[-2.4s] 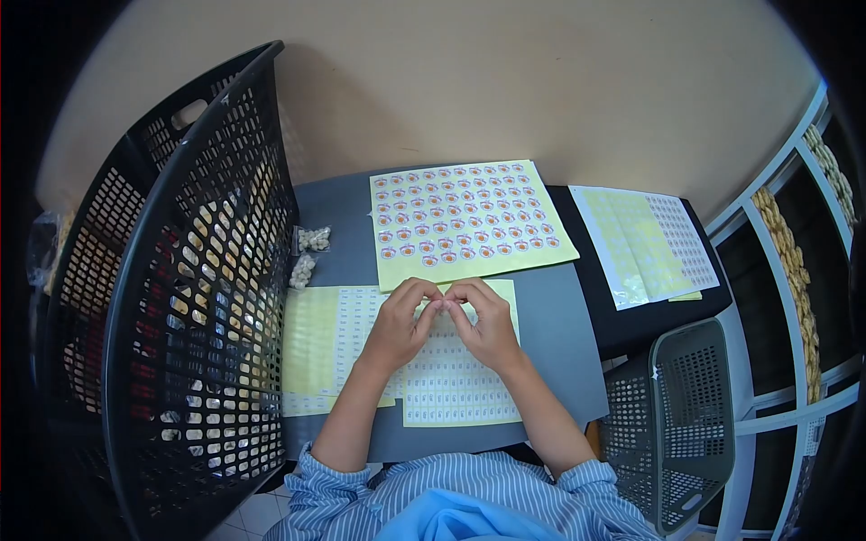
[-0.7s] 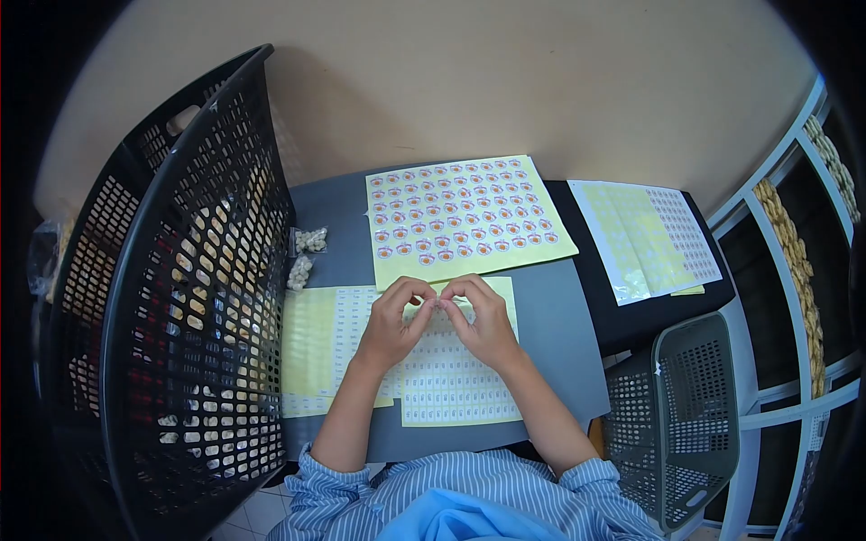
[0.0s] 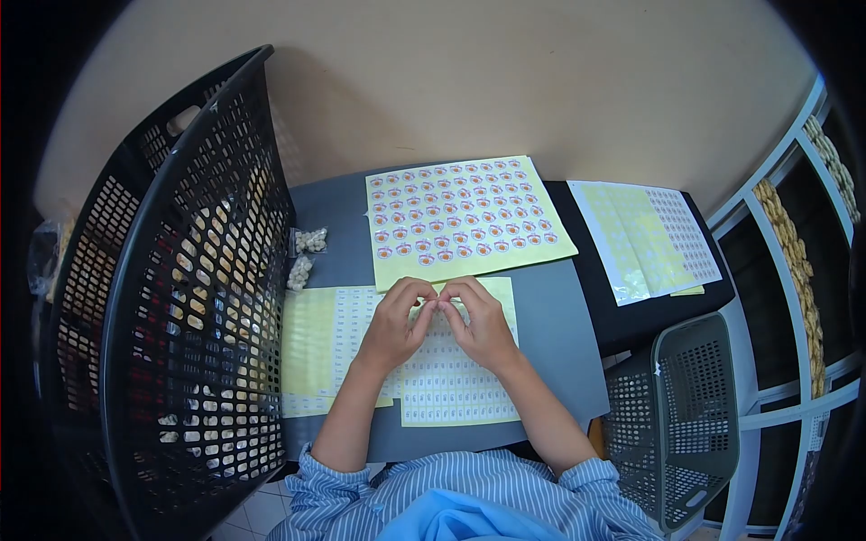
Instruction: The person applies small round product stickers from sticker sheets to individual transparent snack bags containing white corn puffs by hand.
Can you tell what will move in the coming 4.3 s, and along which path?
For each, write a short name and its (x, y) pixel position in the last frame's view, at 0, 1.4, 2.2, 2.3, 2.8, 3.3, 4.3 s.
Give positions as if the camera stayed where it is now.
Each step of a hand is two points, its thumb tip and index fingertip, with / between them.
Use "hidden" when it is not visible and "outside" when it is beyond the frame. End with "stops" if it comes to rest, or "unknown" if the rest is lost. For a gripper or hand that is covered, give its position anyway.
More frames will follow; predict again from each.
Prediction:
small clear bag of white corn puffs: (438, 310) (437, 298) (442, 285) (442, 287) (443, 288) (443, 288) (432, 288)
left hand: (434, 304)/(431, 299) (422, 296)/(419, 283) (427, 289)/(438, 287) (428, 289)/(439, 287) (426, 289)/(437, 284) (428, 293)/(436, 283) (425, 287)/(430, 277)
right hand: (444, 306)/(446, 298) (460, 290)/(463, 289) (478, 327)/(477, 307) (478, 327)/(477, 307) (480, 322)/(482, 309) (480, 323)/(486, 321) (470, 283)/(473, 277)

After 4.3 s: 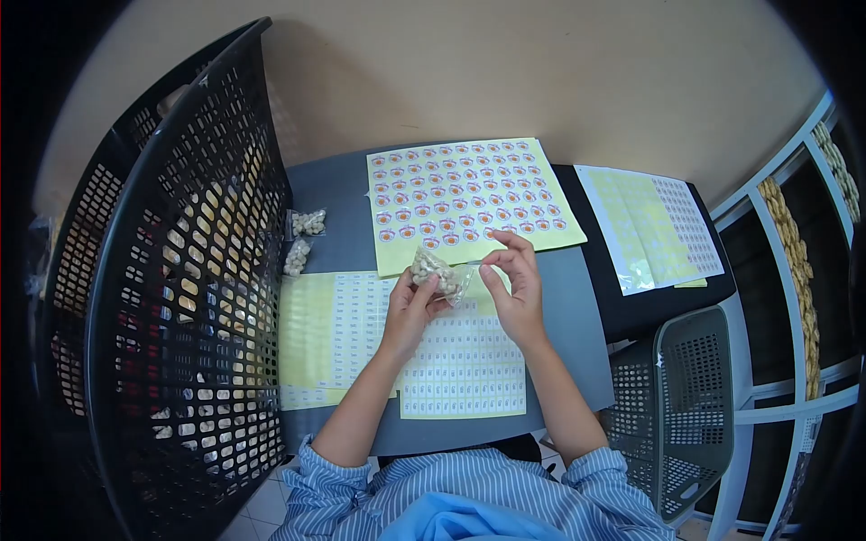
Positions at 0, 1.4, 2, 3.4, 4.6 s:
small clear bag of white corn puffs: (438, 275) (444, 282) (504, 265) hidden hidden
small clear bag of white corn puffs: (298, 256) (298, 256) (298, 256) (418, 258) (437, 276)
left hand: (431, 274)/(436, 262) (458, 303)/(445, 272) (449, 305)/(436, 261) (399, 276)/(386, 246) (428, 284)/(439, 269)
right hand: (480, 270)/(484, 265) (469, 283)/(478, 254) (531, 271)/(544, 242) (440, 278)/(444, 273) (457, 275)/(456, 272)

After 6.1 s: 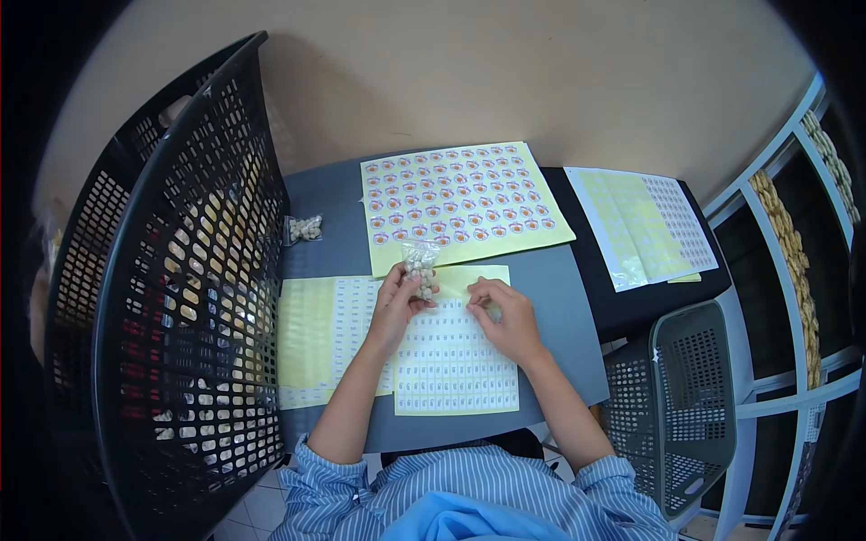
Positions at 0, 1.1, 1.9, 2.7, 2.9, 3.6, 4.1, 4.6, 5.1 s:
small clear bag of white corn puffs: (421, 268) (422, 269) (423, 270) (591, 247) (701, 338) hidden hidden hidden hidden
small clear bag of white corn puffs: (304, 229) (304, 229) (304, 229) (304, 229) (304, 229) (304, 229) (295, 235) (399, 275) (425, 290)
left hand: (416, 274)/(422, 262) (422, 274)/(413, 255) (436, 288)/(412, 259) (394, 272)/(372, 243) (335, 254)/(323, 244) (305, 261)/(298, 257) (280, 274)/(281, 269) (378, 266)/(380, 270) (415, 281)/(418, 282)
right hand: (475, 307)/(479, 304) (449, 279)/(452, 277) (443, 280)/(451, 266) (615, 262)/(617, 261) (698, 340)/(712, 334) (573, 202)/(578, 187) (306, 246)/(299, 225) (399, 269)/(412, 239) (437, 283)/(435, 278)

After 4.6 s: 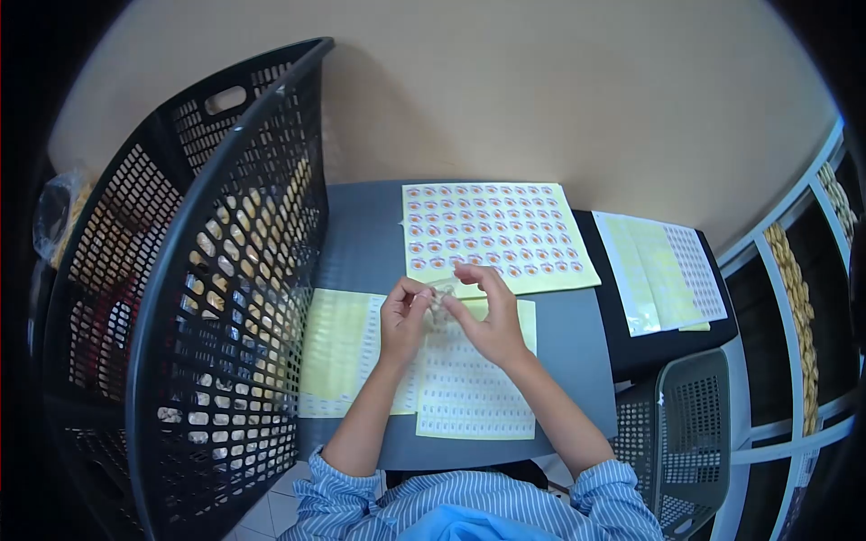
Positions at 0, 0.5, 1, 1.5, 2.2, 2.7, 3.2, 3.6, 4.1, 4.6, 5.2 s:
small clear bag of white corn puffs: (441, 303) (464, 319) (472, 305) (457, 301) (456, 300) (467, 302) (465, 304) (459, 301) (456, 300) (456, 300) (572, 296)
left hand: (422, 291)/(423, 295) (457, 311)/(458, 311) (468, 320)/(471, 303) (443, 301)/(455, 299) (444, 299)/(456, 297) (453, 309)/(462, 299) (461, 309)/(455, 288) (459, 308)/(448, 285) (461, 308)/(448, 287) (470, 317)/(453, 289) (484, 341)/(470, 290)
right hand: (445, 298)/(460, 271) (478, 315)/(476, 309) (492, 305)/(486, 292) (489, 343)/(490, 322) (492, 339)/(493, 329) (517, 320)/(519, 311) (484, 310)/(507, 267) (488, 309)/(487, 307) (480, 311)/(481, 310) (479, 315)/(484, 308) (598, 304)/(604, 288)

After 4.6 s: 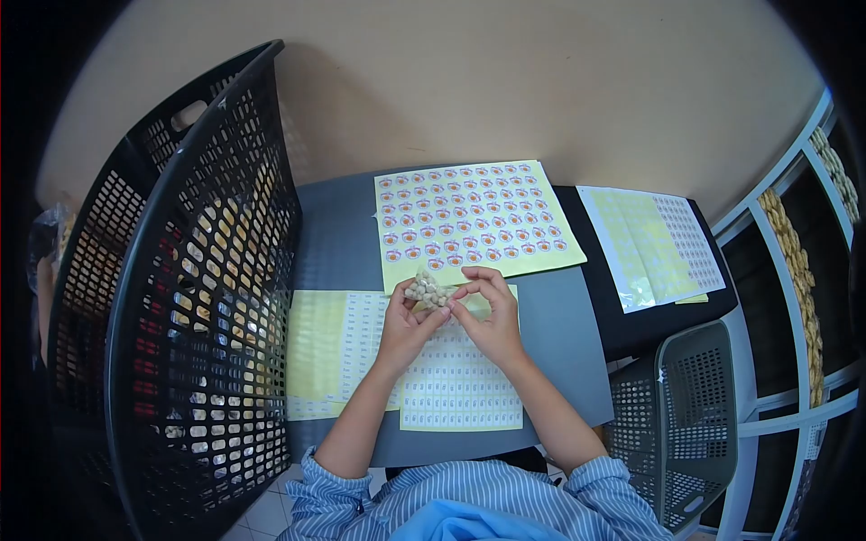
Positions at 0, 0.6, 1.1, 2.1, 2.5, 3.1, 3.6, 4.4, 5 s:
small clear bag of white corn puffs: (429, 291) (552, 278) hidden hidden hidden hidden hidden hidden hidden
left hand: (445, 307)/(426, 279) (461, 331)/(443, 279) (453, 321)/(447, 296) outside (238, 539)/(224, 531) (228, 525)/(215, 516) unknown
right hand: (453, 304)/(459, 296) (579, 285)/(585, 267) (663, 422)/(667, 425) unknown

